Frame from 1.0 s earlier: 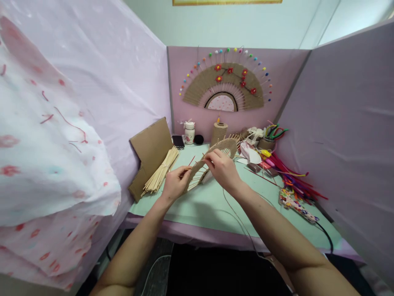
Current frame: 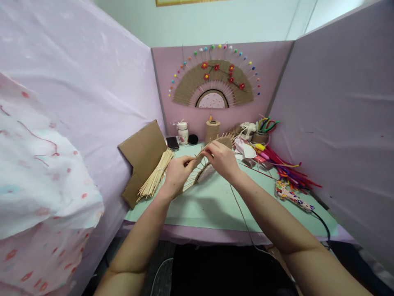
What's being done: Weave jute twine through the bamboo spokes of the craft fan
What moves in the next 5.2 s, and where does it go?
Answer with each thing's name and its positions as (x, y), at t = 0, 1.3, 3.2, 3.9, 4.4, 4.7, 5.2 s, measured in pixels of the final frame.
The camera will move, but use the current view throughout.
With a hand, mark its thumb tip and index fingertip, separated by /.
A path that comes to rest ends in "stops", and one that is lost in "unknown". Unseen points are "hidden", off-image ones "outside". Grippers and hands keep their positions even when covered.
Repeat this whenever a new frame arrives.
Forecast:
woven jute and bamboo craft fan: (202, 168) (199, 163) (199, 157) (198, 154) stops
colorful patterned hot glue gun: (292, 197) (292, 197) (284, 194) (185, 167) (180, 168) stops
strand of jute twine: (236, 200) (226, 198) (242, 186) stops
left hand: (197, 160)/(199, 163) (186, 167)/(187, 165) (172, 161)/(173, 161) stops
right hand: (204, 151)/(205, 153) (207, 157)/(207, 159) (283, 197)/(286, 194) (188, 174)/(192, 182) (184, 174)/(184, 179) stops

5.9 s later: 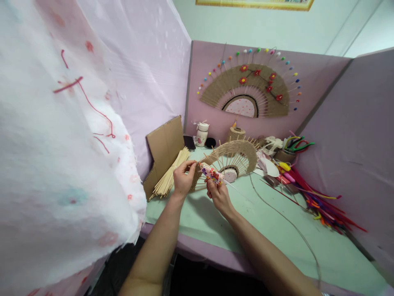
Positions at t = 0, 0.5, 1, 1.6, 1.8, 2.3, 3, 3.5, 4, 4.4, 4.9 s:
colorful patterned hot glue gun: (211, 173) (211, 172) (211, 173) (303, 211) (322, 227) (328, 226) (335, 236) stops
strand of jute twine: (276, 210) (276, 210) (276, 210) (276, 210) (276, 210) (276, 210) (234, 209) stops
right hand: (209, 178)/(206, 185) (209, 179)/(208, 186) (209, 180)/(207, 183) (304, 218)/(300, 210) (327, 239)/(319, 225) (339, 237)/(326, 226) (220, 161)/(221, 157) (216, 155)/(218, 158) stops

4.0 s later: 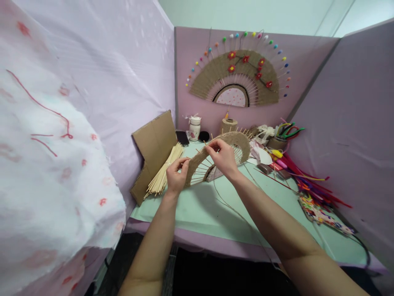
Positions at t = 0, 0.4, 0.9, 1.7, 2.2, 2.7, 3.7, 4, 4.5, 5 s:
woven jute and bamboo craft fan: (213, 159) (214, 158) (214, 158) (217, 158) (219, 160) (221, 159) (224, 157) (222, 157) (224, 156) (224, 155)
strand of jute twine: (223, 201) (226, 201) (226, 200) (227, 201) (229, 202) (236, 200) (252, 200) (254, 199) (256, 198) (260, 194)
left hand: (188, 161)/(190, 160) (189, 160)/(189, 159) (193, 160)/(193, 158) (194, 159)/(194, 152) (200, 157)/(200, 148) (205, 153)/(206, 153) (205, 154)/(206, 151) (202, 152)/(204, 147) (213, 142)/(213, 142) (223, 138)/(219, 137)
right hand: (207, 146)/(208, 149) (207, 147)/(209, 150) (207, 147)/(209, 150) (209, 147)/(211, 151) (211, 148)/(212, 151) (218, 148)/(218, 145) (229, 136)/(225, 133) (229, 140)/(229, 141) (229, 139)/(229, 142) (233, 138)/(233, 141)

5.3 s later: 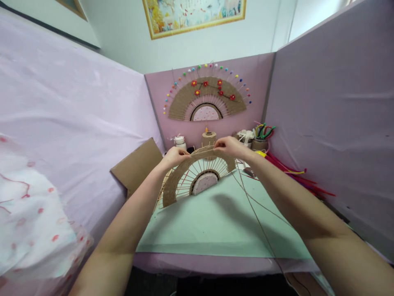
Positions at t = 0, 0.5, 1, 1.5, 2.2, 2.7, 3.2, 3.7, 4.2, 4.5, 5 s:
strand of jute twine: (246, 195) (241, 196) (232, 193) (235, 197) (249, 197) (249, 197) (240, 198) (240, 197) (257, 195) (245, 197) (244, 198)
left hand: (190, 157)/(190, 157) (189, 157)/(189, 159) (190, 158)/(190, 149) (206, 146)/(204, 150) (207, 151)/(206, 155) (206, 151)/(205, 156) (205, 151)/(208, 150) (218, 148)/(218, 149) (217, 149)/(218, 150) (220, 147)/(218, 149) (225, 149)/(222, 148)
right hand: (214, 149)/(214, 150) (204, 135)/(203, 137) (213, 146)/(213, 148) (218, 149)/(218, 151) (220, 141)/(220, 143) (220, 140)/(219, 142) (223, 150)/(224, 152) (226, 151)/(227, 150) (227, 140)/(228, 139) (231, 151)/(231, 152) (229, 153)/(229, 155)

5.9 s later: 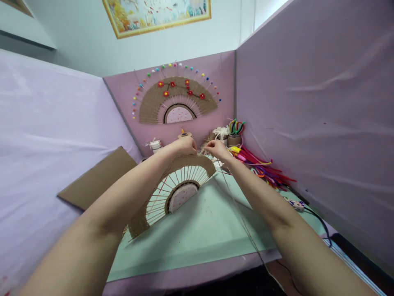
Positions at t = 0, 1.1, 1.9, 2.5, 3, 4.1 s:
woven jute and bamboo craft fan: (175, 181) (182, 180) (184, 182) (183, 180) (182, 179) (181, 189)
strand of jute twine: (231, 197) (230, 216) (249, 212) (245, 213) (246, 214) (262, 215)
left hand: (195, 154)/(195, 154) (206, 157)/(205, 158) (209, 162)/(208, 164) (208, 162)/(208, 161) unknown
right hand: (205, 148)/(206, 149) (217, 168)/(219, 173) (229, 163)/(228, 165) (228, 174)/(229, 174) (230, 175)/(231, 177) (241, 180)/(242, 182)

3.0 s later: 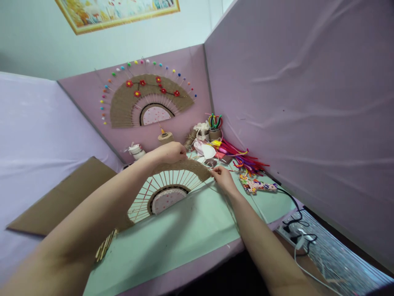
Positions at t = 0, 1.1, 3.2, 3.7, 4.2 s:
woven jute and bamboo craft fan: (164, 183) (158, 195) (155, 193) (156, 186) (153, 187)
strand of jute twine: (228, 206) (238, 206) (228, 195) (226, 189) (241, 215)
right hand: (211, 171)/(212, 172) (219, 174)/(220, 176) (221, 186)/(216, 189) (219, 185)/(216, 186) (190, 200)/(188, 193)

